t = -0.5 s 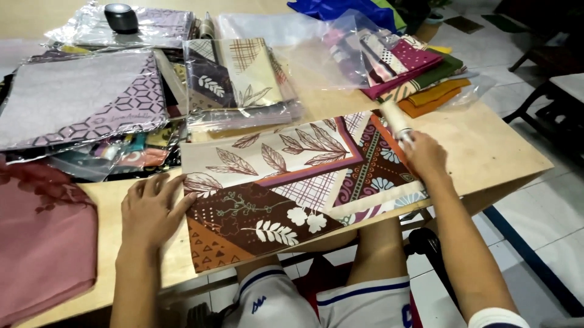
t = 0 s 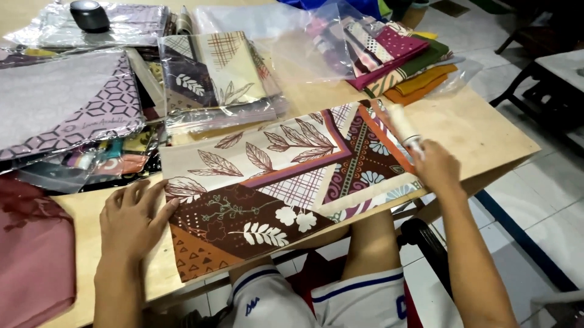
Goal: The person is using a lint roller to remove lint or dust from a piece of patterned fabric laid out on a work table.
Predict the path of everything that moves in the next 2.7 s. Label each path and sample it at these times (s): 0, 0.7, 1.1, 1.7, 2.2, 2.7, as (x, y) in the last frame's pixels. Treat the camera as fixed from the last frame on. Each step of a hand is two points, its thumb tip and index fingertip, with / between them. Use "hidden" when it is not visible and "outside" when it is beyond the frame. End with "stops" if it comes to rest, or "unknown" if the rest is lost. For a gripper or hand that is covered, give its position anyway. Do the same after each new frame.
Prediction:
white lint roller: (406, 130) (402, 186) (341, 137) (362, 123) (399, 130) (402, 160)
right hand: (411, 154)/(416, 155) (426, 207)/(427, 205) (359, 156)/(363, 156) (372, 139)/(373, 138) (402, 148)/(403, 152) (419, 186)/(426, 190)

